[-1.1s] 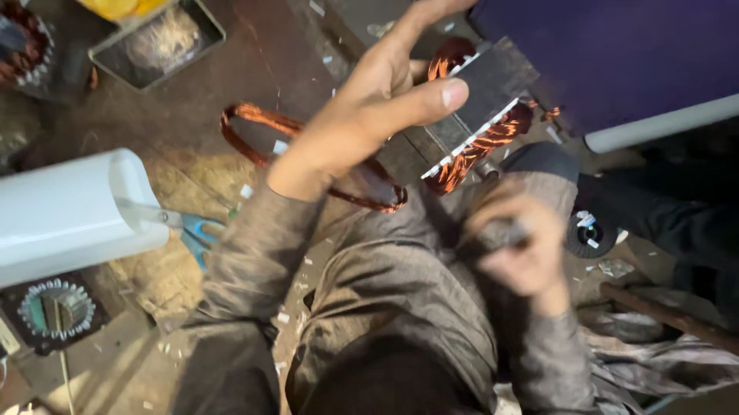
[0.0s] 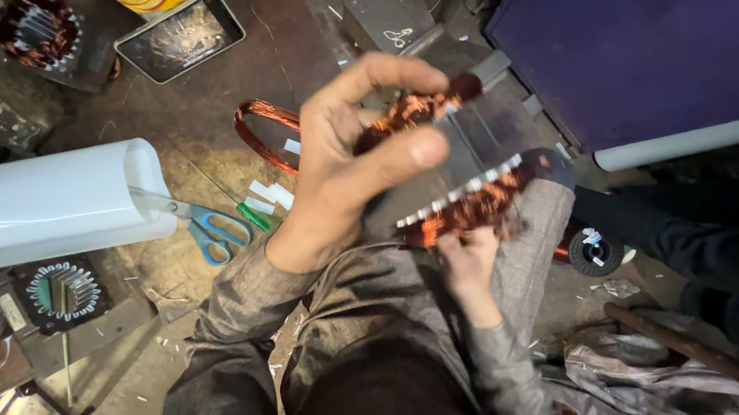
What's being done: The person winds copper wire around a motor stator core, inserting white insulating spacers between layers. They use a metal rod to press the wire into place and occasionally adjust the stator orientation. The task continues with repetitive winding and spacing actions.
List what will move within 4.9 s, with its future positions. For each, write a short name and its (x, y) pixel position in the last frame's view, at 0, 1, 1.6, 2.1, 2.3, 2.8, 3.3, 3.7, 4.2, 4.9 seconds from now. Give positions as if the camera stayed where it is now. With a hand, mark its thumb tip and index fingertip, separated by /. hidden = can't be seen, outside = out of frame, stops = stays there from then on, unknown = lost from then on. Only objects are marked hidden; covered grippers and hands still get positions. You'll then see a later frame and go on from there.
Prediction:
stator core with copper windings: (453, 161) (467, 117) (485, 105) (501, 107) (501, 108) (511, 118) (513, 119) (485, 101) (478, 100) (478, 100)
metal vise handle: hidden (484, 200) (468, 196) (473, 198) (481, 198) (502, 183) (525, 166) (546, 151) (556, 141) (556, 141)
green-handled screwdriver: (237, 204) (237, 204) (237, 204) (237, 204) (237, 204) (237, 204) (237, 204) (237, 204) (241, 207) (409, 283)
left hand: (424, 150)/(424, 101) (450, 111)/(424, 70) (471, 94)/(453, 57) (489, 104)/(467, 62) (496, 100)/(477, 59) (503, 133)/(485, 79) (493, 151)/(477, 89) (481, 102)/(457, 25) (258, 244)/(262, 218) (448, 306)/(482, 270)
right hand: (432, 232)/(445, 214) (429, 216)/(460, 194) (458, 201)/(429, 203) (513, 195)/(523, 184) (520, 180)/(529, 181) (646, 72)/(645, 92) (649, 62)/(635, 66) (654, 40)/(627, 69) (464, 212)/(463, 216) (469, 284)/(473, 271)

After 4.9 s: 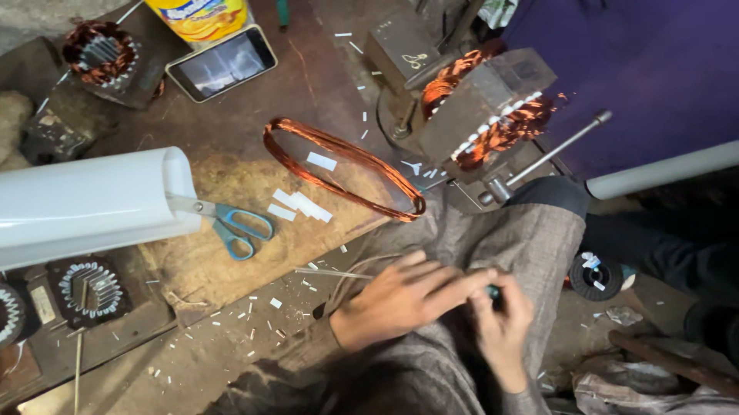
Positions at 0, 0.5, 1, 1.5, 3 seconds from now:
green-handled screwdriver: (421, 284) (511, 308) (563, 253) (552, 250) (514, 208)
left hand: (458, 303)/(490, 265) (443, 273)/(459, 244) (454, 181)/(446, 99) (442, 187)/(433, 104) (457, 180)/(416, 125)
right hand: (475, 290)/(479, 278) (533, 323)/(534, 306) (586, 302)/(597, 283) (578, 304)/(578, 269) (520, 229)/(525, 214)

